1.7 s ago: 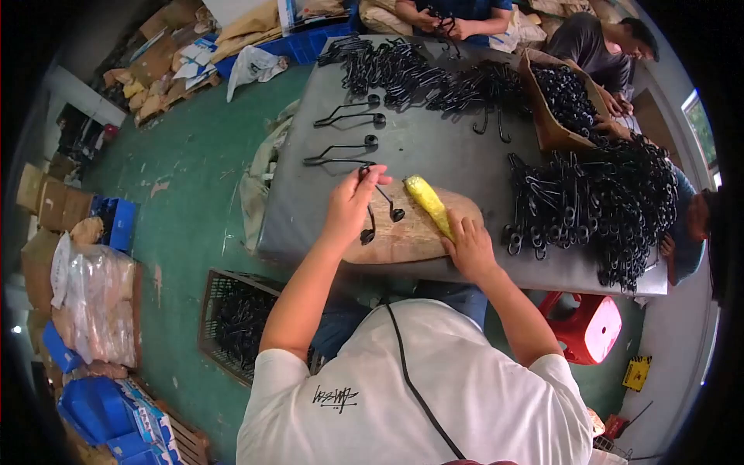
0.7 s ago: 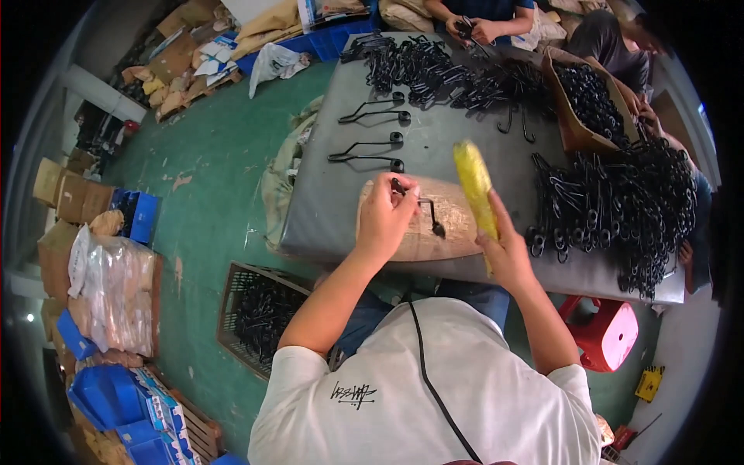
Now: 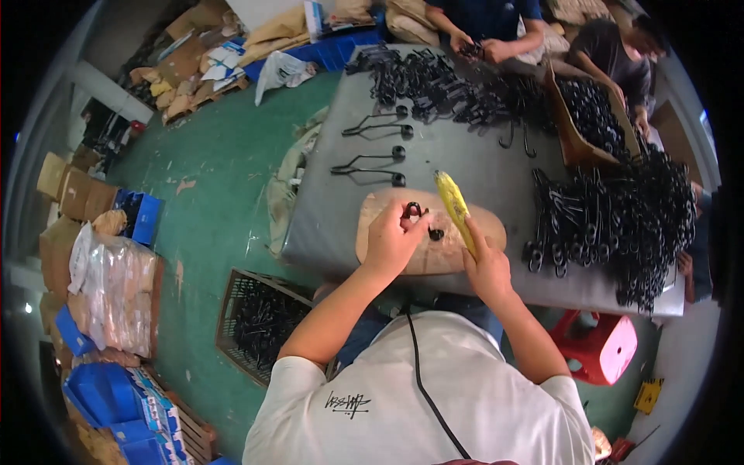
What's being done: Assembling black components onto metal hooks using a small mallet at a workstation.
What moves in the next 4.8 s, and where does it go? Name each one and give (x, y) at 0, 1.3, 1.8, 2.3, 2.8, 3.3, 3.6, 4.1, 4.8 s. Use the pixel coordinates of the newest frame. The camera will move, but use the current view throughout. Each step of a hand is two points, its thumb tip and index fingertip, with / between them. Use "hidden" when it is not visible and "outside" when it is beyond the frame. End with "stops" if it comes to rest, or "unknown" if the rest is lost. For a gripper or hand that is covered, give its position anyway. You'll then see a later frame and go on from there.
yellow wrapped mallet: (458, 214) (458, 223) (460, 223) (444, 225) (429, 221) (432, 221) (432, 221) (445, 230) (423, 222)
black metal double hook: (421, 220) (371, 168) stops
black metal double hook: hidden hidden hidden hidden hidden (573, 239) (447, 232) (389, 214) (390, 223)
left hand: (423, 211)/(412, 211) (410, 193)/(403, 169) (478, 251)/(485, 219) (458, 252)/(464, 222) (442, 247)/(446, 216) (449, 240)/(441, 216) (434, 209)/(446, 215) (381, 190)/(388, 191) (384, 196)/(384, 188)
right hand: (465, 253)/(470, 217) (614, 244)/(616, 248) (617, 236)/(605, 231) (585, 235)/(582, 230) (573, 203)/(594, 202) (572, 244)/(589, 227) (449, 274)/(467, 228) (453, 247)/(446, 242) (434, 251)/(438, 224)

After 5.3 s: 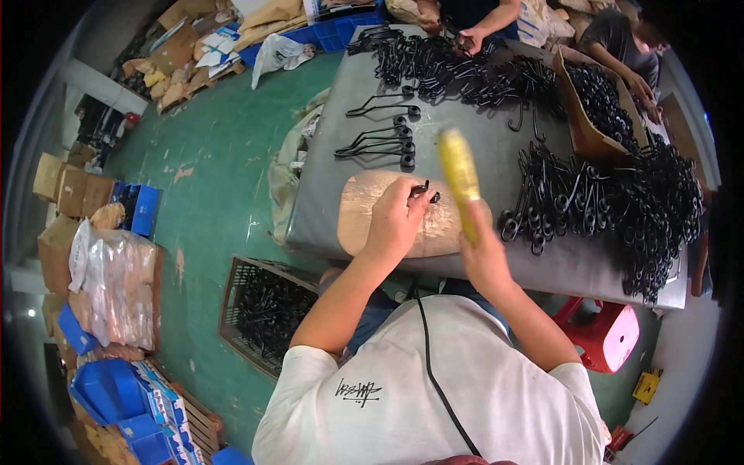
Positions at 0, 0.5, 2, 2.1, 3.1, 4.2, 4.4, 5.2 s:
yellow wrapped mallet: (463, 186) (453, 205) (437, 210) (437, 210) (448, 200) (448, 218) (482, 203) (473, 199)
black metal double hook: (422, 194) (386, 168) (379, 153) (379, 153) (379, 153) (379, 153) (379, 153) hidden
black metal double hook: hidden hidden (585, 192) (582, 193) (418, 214) (423, 209) (423, 210) (410, 171)
left hand: (431, 196)/(419, 192) (349, 145)/(353, 138) (384, 179)/(378, 155) (384, 179)/(379, 155) (407, 187)/(419, 187) (429, 193)/(422, 192) (424, 191)/(419, 191) (382, 153)/(384, 142)
right hand: (463, 236)/(471, 197) (474, 242)/(480, 215) (575, 200)/(585, 191) (573, 201)/(582, 193) (452, 233)/(466, 210) (457, 255)/(467, 216) (480, 250)/(493, 212) (480, 241)/(482, 212)

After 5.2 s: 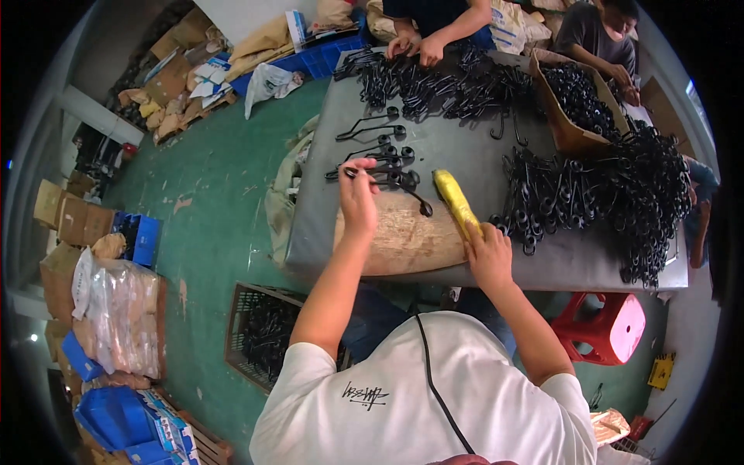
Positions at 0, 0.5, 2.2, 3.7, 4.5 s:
black metal double hook: (393, 186) (373, 169) stops
black metal double hook: hidden hidden (573, 186) (552, 235) (558, 244)
left hand: (367, 172)/(367, 162) (397, 190)/(382, 162) (381, 183)/(373, 154) (553, 240)/(550, 230) (544, 235)/(544, 233)
right hand: (470, 247)/(469, 219) (556, 204)/(571, 189) (564, 192)/(572, 184) (552, 244)/(563, 232) (571, 224)/(570, 203)

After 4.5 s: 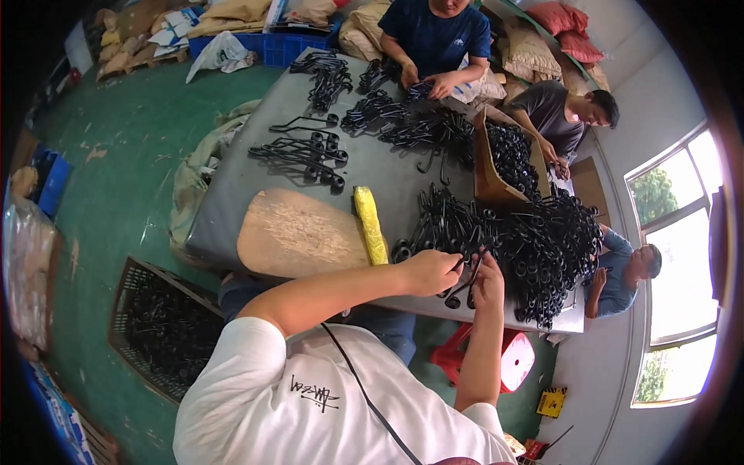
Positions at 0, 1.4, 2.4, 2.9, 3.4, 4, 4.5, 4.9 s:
yellow wrapped mallet: (371, 228) (376, 247) (352, 239) (373, 245) (367, 254) (367, 254) (369, 268) (366, 210)
black metal double hook: (464, 279) (320, 214) (336, 215) (326, 171) (311, 164) (311, 164) hidden hidden
black metal double hook: hidden hidden hidden hidden (470, 211) (318, 227) (315, 219) (313, 214)
left hand: (453, 269)/(453, 267) (324, 187)/(322, 193) (342, 220)/(334, 215) (303, 133)/(309, 134) (329, 218)/(325, 188) (335, 192)/(346, 190) (331, 193)/(328, 189) (322, 188)/(316, 186)
right hand: (477, 265)/(480, 247) (373, 283)/(383, 258) (351, 277)/(360, 238) (377, 277)/(387, 250) (464, 217)/(485, 212) (339, 264)/(352, 226) (370, 267)/(369, 258) (361, 243)/(391, 203)

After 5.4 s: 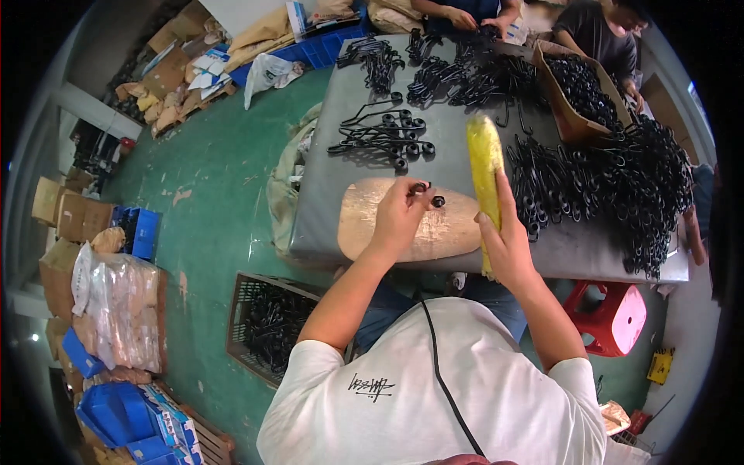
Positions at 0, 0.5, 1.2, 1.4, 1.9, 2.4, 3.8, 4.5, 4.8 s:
yellow wrapped mallet: (487, 186) (457, 196) (467, 216) (467, 216) (467, 216) (467, 216) (461, 219) (456, 205) (457, 202)
black metal double hook: (424, 194) (418, 194) (394, 161) (394, 161) (394, 161) (394, 161) (394, 161) hidden hidden
black metal double hook: hidden hidden hidden hidden hidden hidden (597, 165) (385, 203) (394, 201)
left hand: (429, 192)/(423, 189) (412, 185)/(408, 185) (380, 169)/(355, 153) (404, 179)/(386, 156) (432, 197)/(423, 170) (447, 214)/(441, 187) (449, 221)/(445, 197) (378, 172)/(386, 171) (388, 172)/(393, 171)
right hand: (482, 220)/(496, 174) (461, 228)/(465, 191) (538, 165)/(543, 161) (527, 160)/(531, 163) (560, 168)/(564, 163) (566, 169)/(576, 162) (590, 174)/(606, 167) (452, 235)/(470, 197) (455, 241)/(469, 201)

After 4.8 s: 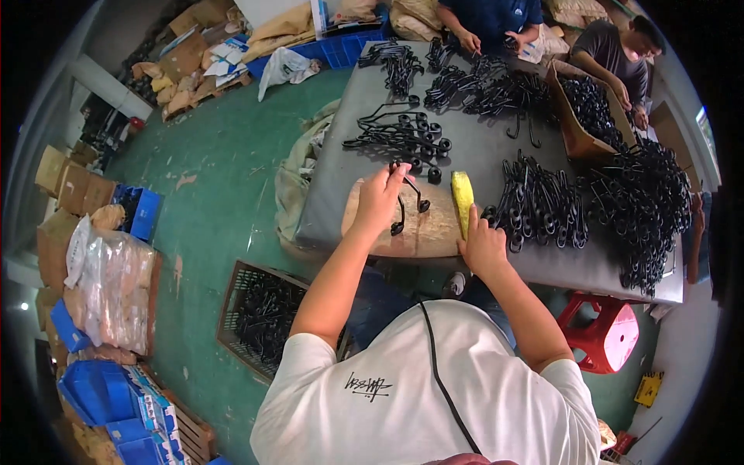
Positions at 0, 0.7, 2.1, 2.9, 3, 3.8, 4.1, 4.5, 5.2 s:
yellow wrapped mallet: (464, 207) (442, 204) (438, 216) (450, 227) (450, 227) (438, 219) (451, 216) (419, 207) (431, 219)
black metal double hook: (406, 198) (396, 198) (376, 129) hidden hidden hidden hidden hidden hidden
black metal double hook: hidden hidden hidden (583, 174) (581, 174) (387, 198) (388, 195) (390, 195) (404, 200)
left hand: (403, 169)/(407, 169) (394, 177)/(389, 180) (351, 117)/(352, 108) (458, 183)/(451, 163) (463, 186)/(457, 166) (383, 172)/(388, 176) (386, 173)/(383, 173) (386, 177)/(381, 174) (413, 201)/(402, 199)
right hand: (459, 244)/(476, 207) (449, 245)/(460, 206) (460, 242)/(461, 224) (569, 192)/(588, 181) (564, 193)/(586, 179) (449, 248)/(451, 226) (453, 247)/(455, 223) (432, 240)/(439, 203) (442, 256)/(444, 217)

